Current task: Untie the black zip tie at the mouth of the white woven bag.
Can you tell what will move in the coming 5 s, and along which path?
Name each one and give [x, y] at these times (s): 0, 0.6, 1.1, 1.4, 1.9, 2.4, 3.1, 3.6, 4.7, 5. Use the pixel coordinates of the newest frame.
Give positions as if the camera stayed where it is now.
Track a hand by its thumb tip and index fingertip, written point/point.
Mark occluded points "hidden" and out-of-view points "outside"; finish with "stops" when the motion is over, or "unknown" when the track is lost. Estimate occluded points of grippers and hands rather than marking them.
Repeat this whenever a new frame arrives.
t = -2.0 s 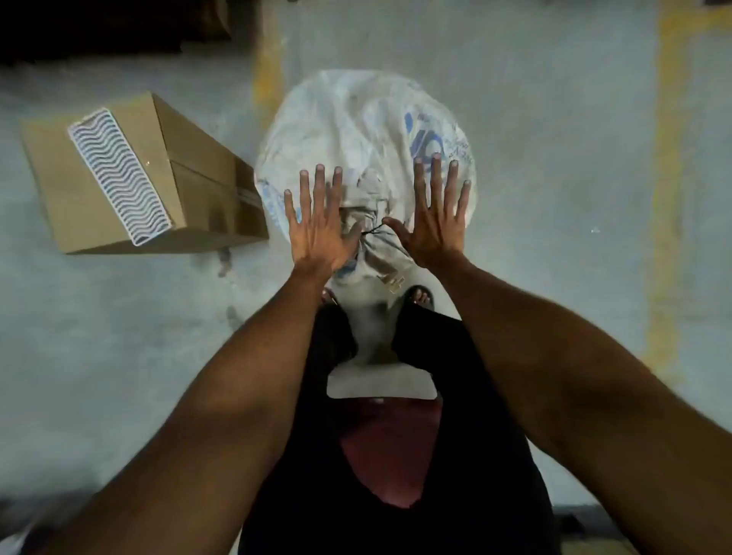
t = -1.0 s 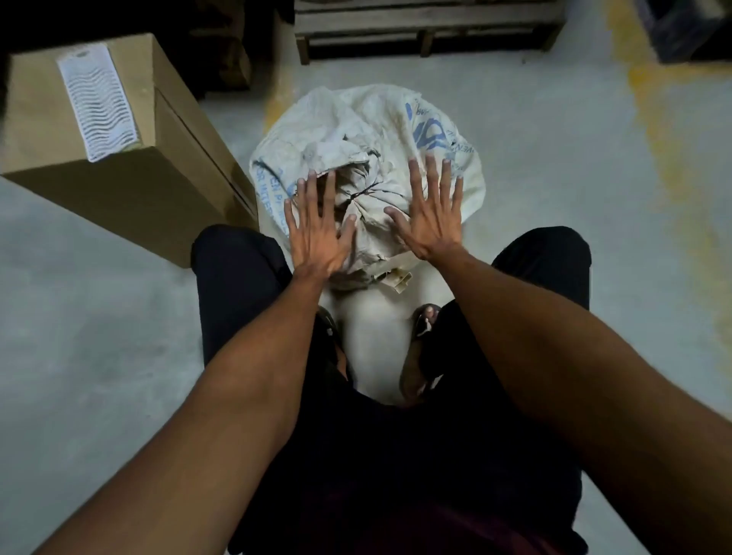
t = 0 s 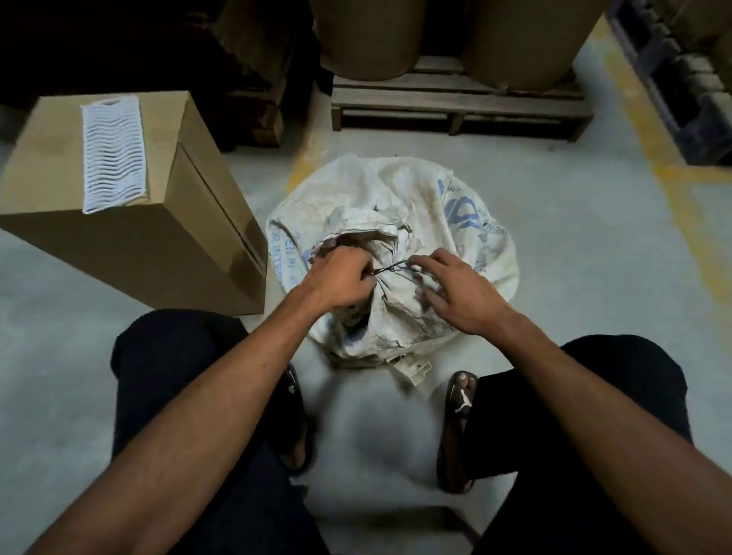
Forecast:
left hand: [372, 274]/[365, 277] [376, 272]/[378, 271] [379, 277]/[380, 279] [381, 267]/[381, 263] [378, 267]/[371, 257] [375, 259]/[370, 264] [378, 259]/[381, 263] [395, 269]/[384, 267] [373, 267]/[376, 277] [378, 268]/[388, 272]
right hand: [418, 285]/[408, 261] [396, 272]/[392, 263] [400, 279]/[400, 263] [402, 271]/[404, 252] [399, 271]/[395, 259] [400, 265]/[397, 254] [403, 261]/[405, 259] [414, 265]/[409, 260] [387, 271]/[395, 263] [396, 262]/[401, 254]

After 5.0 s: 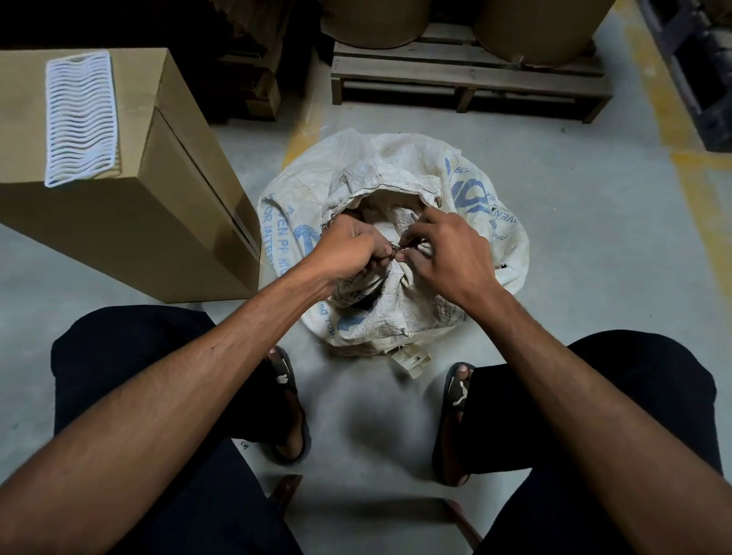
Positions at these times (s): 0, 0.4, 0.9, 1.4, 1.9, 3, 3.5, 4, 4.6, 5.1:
black zip tie: [396, 251] [407, 251] [395, 262] [400, 263] [407, 241] [406, 234] [416, 226] [407, 234] stops
left hand: [378, 256]/[389, 260] [388, 248]/[402, 251] [382, 262]/[388, 265] [384, 267]/[393, 265] [396, 241]/[399, 240] [403, 237]/[391, 241] [406, 231]/[397, 231] stops
right hand: [398, 249]/[403, 241] [411, 249]/[417, 246] [416, 254]/[413, 257] [420, 256]/[420, 257] [436, 233]/[427, 237] [420, 240]/[414, 229] [420, 233]/[425, 225] [410, 242]/[414, 225] [417, 234]/[423, 225] [414, 229]/[423, 223]

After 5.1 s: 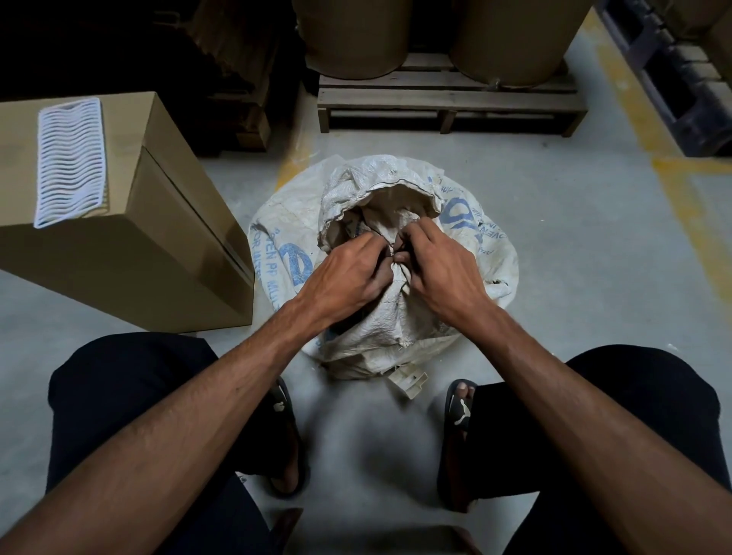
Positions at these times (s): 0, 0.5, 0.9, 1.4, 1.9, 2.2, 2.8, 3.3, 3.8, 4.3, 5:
black zip tie: [393, 254] [394, 260] [398, 251] [397, 250] [393, 256] [392, 254] [395, 249] [388, 250] [388, 240] [407, 239] [397, 433]
left hand: [387, 257]/[380, 256] [387, 264]/[386, 256] [396, 261]/[394, 249] [395, 255]/[393, 251] [387, 259]/[383, 260] [380, 261]/[377, 263] [396, 275]/[388, 245] [400, 287]/[378, 250] [400, 284]/[384, 247] [393, 289]/[386, 249] [405, 408]/[407, 398]
right hand: [397, 249]/[405, 242] [404, 252]/[405, 246] [412, 250]/[407, 242] [409, 249]/[406, 244] [409, 253]/[404, 252] [416, 250]/[408, 248] [407, 254]/[402, 251] [395, 253]/[392, 248] [397, 243]/[394, 238] [412, 248]/[411, 242] [406, 378]/[421, 386]

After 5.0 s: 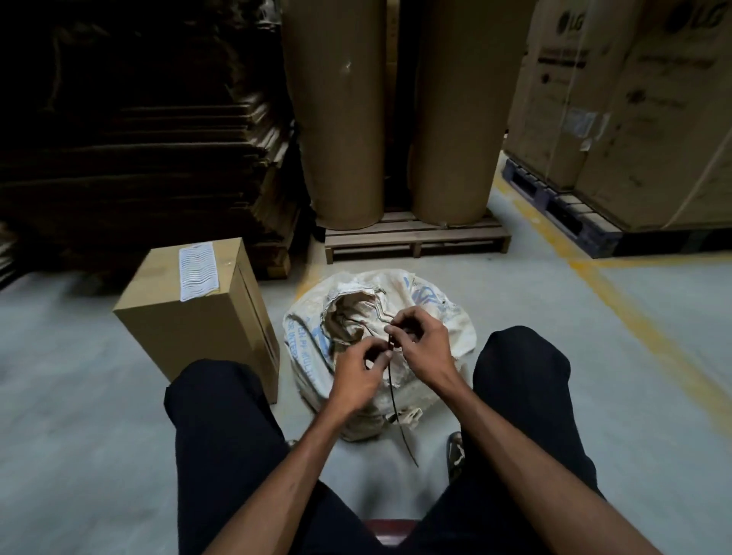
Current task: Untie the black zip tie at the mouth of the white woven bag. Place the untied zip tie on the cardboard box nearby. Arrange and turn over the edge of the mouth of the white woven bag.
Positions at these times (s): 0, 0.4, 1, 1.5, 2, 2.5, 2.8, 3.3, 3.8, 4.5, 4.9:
black zip tie: [392, 391] [377, 388] [373, 377] [244, 305] [194, 272] [188, 265] [189, 276] stops
left hand: [392, 355]/[392, 349] [368, 352]/[375, 347] [360, 358]/[366, 361] [230, 285]/[234, 286] [179, 272]/[181, 275] [192, 267]/[191, 262] [281, 287]/[281, 280] [349, 305]/[342, 298] [366, 301]/[339, 299] [378, 366]/[371, 325] [389, 404]/[398, 402]
right hand: [388, 329]/[394, 326] [371, 343]/[374, 342] [359, 330]/[360, 330] [249, 297]/[255, 303] [208, 278]/[211, 275] [220, 272]/[223, 265] [285, 272]/[287, 264] [380, 323]/[370, 299] [378, 315]/[381, 308] [399, 320]/[414, 317] [391, 366]/[427, 366]

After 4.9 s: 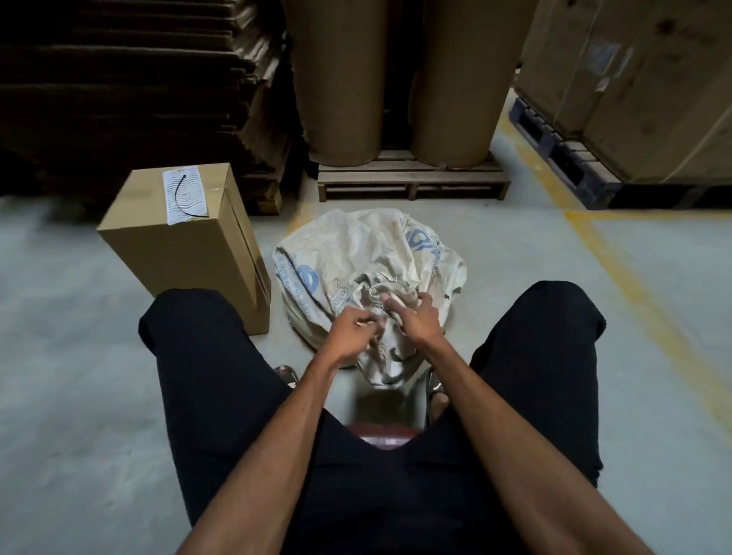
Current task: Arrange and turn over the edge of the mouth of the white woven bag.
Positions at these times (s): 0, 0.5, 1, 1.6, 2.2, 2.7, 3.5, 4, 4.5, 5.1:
white woven bag: [369, 286] [370, 289] [371, 280] [371, 283] [371, 301] [371, 305] [373, 312] [378, 313] stops
left hand: [377, 328]/[386, 328] [381, 310]/[341, 310] [355, 276]/[324, 264] [339, 276]/[308, 267] [342, 304]/[326, 295] [347, 301]/[310, 293] [343, 318]/[348, 290] [346, 292]/[350, 269] [354, 279]/[351, 266] [371, 282]/[365, 265]
right hand: [381, 293]/[415, 297] [393, 312]/[418, 301] [435, 268]/[450, 259] [408, 274]/[430, 247] [409, 332]/[426, 317] [430, 324]/[425, 325] [419, 303]/[421, 302] [431, 288]/[429, 288] [425, 278]/[427, 278] [428, 278]/[429, 275]

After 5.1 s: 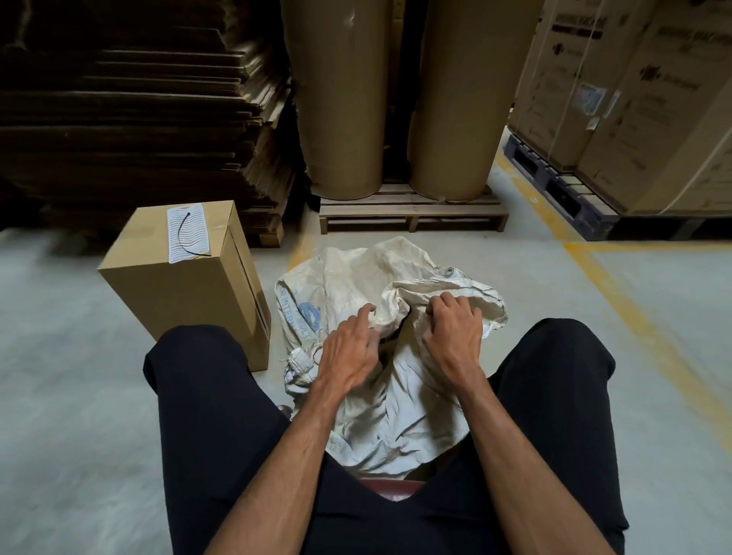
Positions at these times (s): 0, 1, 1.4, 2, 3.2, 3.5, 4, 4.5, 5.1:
white woven bag: [383, 349] [383, 332] [364, 312] [374, 284] [374, 292] [374, 296] [381, 300] [378, 309] [376, 311]
left hand: [376, 325]/[369, 306] [310, 202]/[326, 171] [298, 173]/[303, 152] [351, 213]/[346, 181] [349, 201]/[354, 201] [359, 210]/[349, 218] [365, 229]/[373, 224] [368, 248]/[364, 246] [405, 253]/[405, 242]
right hand: [434, 320]/[435, 316] [435, 263]/[418, 218] [400, 232]/[391, 206] [391, 192]/[383, 186] [383, 184]/[387, 188] [389, 235]/[389, 229] [380, 230]/[391, 238] [415, 268]/[413, 267] [421, 249]/[423, 247]

